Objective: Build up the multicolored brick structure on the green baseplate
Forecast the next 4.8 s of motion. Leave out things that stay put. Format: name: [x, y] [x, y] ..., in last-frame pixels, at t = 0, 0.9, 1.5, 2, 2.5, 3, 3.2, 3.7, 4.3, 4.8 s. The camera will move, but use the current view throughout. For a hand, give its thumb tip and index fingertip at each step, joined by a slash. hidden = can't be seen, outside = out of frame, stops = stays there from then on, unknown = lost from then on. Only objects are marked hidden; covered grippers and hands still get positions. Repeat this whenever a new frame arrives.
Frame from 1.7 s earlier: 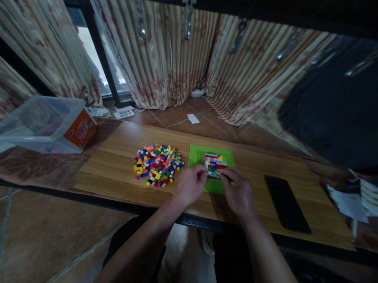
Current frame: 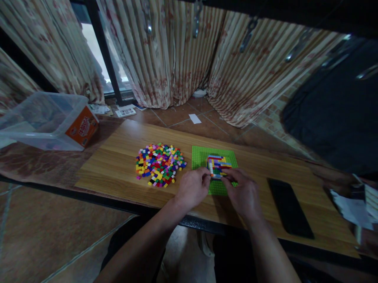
green baseplate with multicolored brick structure: [215, 168] [215, 168] [215, 168] [215, 168] [215, 168] [216, 168] [217, 169] [220, 174] [218, 179] [219, 179]
left hand: [209, 176]/[212, 177] [209, 178]/[211, 178] [209, 178]/[210, 177] [209, 178]/[210, 177] [209, 179]/[210, 177] [211, 177]/[208, 169] [210, 177]/[208, 171] [207, 172]/[210, 166] [207, 157]/[209, 153] [217, 162]/[212, 152]
right hand: [225, 177]/[221, 172] [225, 173]/[224, 172] [226, 174]/[222, 173] [225, 174]/[223, 174] [224, 174]/[220, 174] [236, 163]/[232, 157] [236, 162]/[229, 154] [254, 162]/[237, 164] [243, 161]/[228, 156] [236, 163]/[227, 153]

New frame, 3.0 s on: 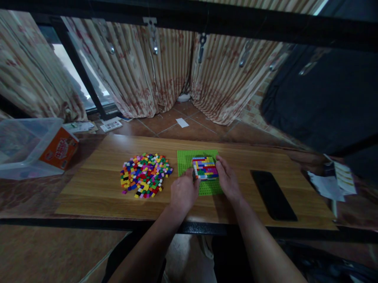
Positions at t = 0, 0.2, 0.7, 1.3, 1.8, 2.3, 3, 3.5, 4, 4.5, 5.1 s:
green baseplate with multicolored brick structure: [201, 171] [201, 171] [205, 176] [204, 180] [205, 180] stops
left hand: [197, 179]/[194, 172] [197, 179]/[194, 174] [193, 175]/[196, 169] [190, 161]/[193, 156] [200, 164]/[196, 155] [204, 163]/[195, 154] [134, 156]/[132, 154] [124, 158]/[121, 155] [95, 164]/[91, 161] [100, 162]/[96, 160] [107, 159]/[106, 157]
right hand: [218, 162]/[215, 157] [218, 161]/[212, 155] [233, 159]/[221, 163] [223, 159]/[211, 156] [218, 163]/[210, 154] [217, 160]/[211, 155] [164, 180]/[160, 174] [160, 178]/[155, 178] [165, 177]/[162, 176] [159, 189]/[157, 182] [158, 188]/[157, 180]

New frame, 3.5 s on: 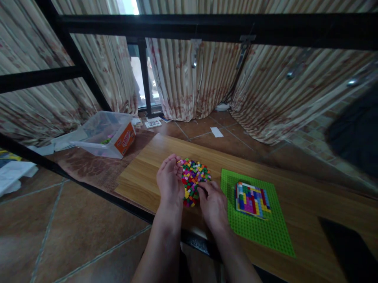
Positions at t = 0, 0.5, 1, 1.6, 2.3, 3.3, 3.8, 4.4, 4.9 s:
left hand: [178, 159]/[176, 156] [155, 158]/[153, 155] [159, 158]/[156, 155] [165, 157]/[164, 154] [169, 156]/[169, 154] [173, 157]/[172, 154] [187, 157]/[186, 158] [187, 157]/[186, 158] [202, 166]/[201, 169]
right hand: [201, 187]/[196, 185] [207, 188]/[203, 185] [199, 198]/[197, 189] [198, 197]/[198, 187] [200, 194]/[198, 186] [199, 197]/[199, 189] [201, 193]/[200, 187] [199, 197]/[198, 188] [202, 189]/[206, 181]

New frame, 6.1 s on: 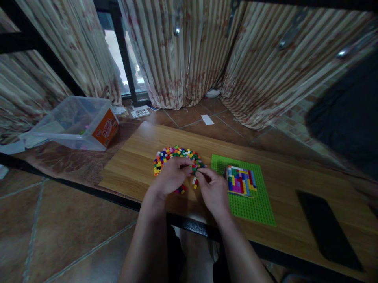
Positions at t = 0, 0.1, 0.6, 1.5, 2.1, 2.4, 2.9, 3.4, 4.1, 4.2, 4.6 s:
left hand: [194, 169]/[198, 171] [191, 169]/[196, 171] [196, 172]/[198, 172] [182, 168]/[189, 166] [174, 156]/[180, 150] [178, 152]/[181, 151] [205, 164]/[202, 163] [202, 164]/[197, 172] [168, 159]/[171, 159] [163, 153]/[166, 150] [164, 153]/[167, 151]
right hand: [197, 172]/[194, 172] [194, 176]/[189, 174] [199, 169]/[194, 165] [195, 173]/[193, 171] [198, 172]/[194, 171] [200, 171]/[195, 169] [203, 166]/[201, 162] [200, 170]/[197, 168] [197, 175]/[193, 173] stops

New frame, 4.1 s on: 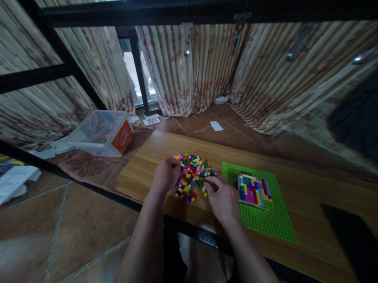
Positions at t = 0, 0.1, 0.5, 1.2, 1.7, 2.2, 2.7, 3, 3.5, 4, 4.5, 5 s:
left hand: [178, 166]/[181, 166] [173, 159]/[176, 157] [175, 160]/[177, 157] [177, 161]/[177, 159] [215, 173]/[211, 172] [205, 173]/[202, 173] [188, 176]/[190, 176] [177, 166]/[181, 165] [160, 173]/[165, 176] [164, 172]/[168, 177] [166, 170]/[167, 175] [166, 170]/[166, 175]
right hand: [207, 182]/[203, 180] [207, 182]/[203, 180] [208, 180]/[203, 180] [208, 181]/[202, 181] [212, 172]/[210, 171] [209, 176]/[207, 176] [206, 182]/[201, 180] [214, 179]/[210, 178] [172, 216]/[168, 211] [190, 195]/[185, 194] [181, 198]/[175, 190] [181, 192]/[178, 191]

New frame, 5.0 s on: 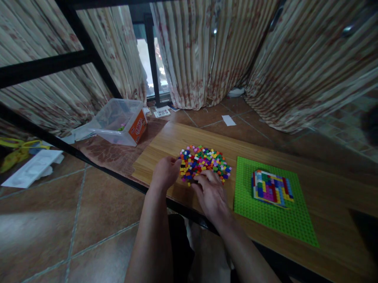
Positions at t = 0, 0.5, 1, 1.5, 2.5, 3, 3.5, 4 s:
left hand: [180, 160]/[179, 166] [211, 162]/[213, 165] [233, 172]/[231, 170] [229, 169]/[232, 174] [204, 168]/[206, 173] [183, 163]/[187, 161] [188, 167]/[195, 161] [192, 164]/[195, 163]
right hand: [195, 183]/[191, 182] [224, 167]/[221, 161] [236, 166]/[236, 160] [233, 167]/[229, 169] [223, 171]/[219, 171] [225, 171]/[219, 171] [223, 173]/[217, 173] [222, 172]/[216, 173]

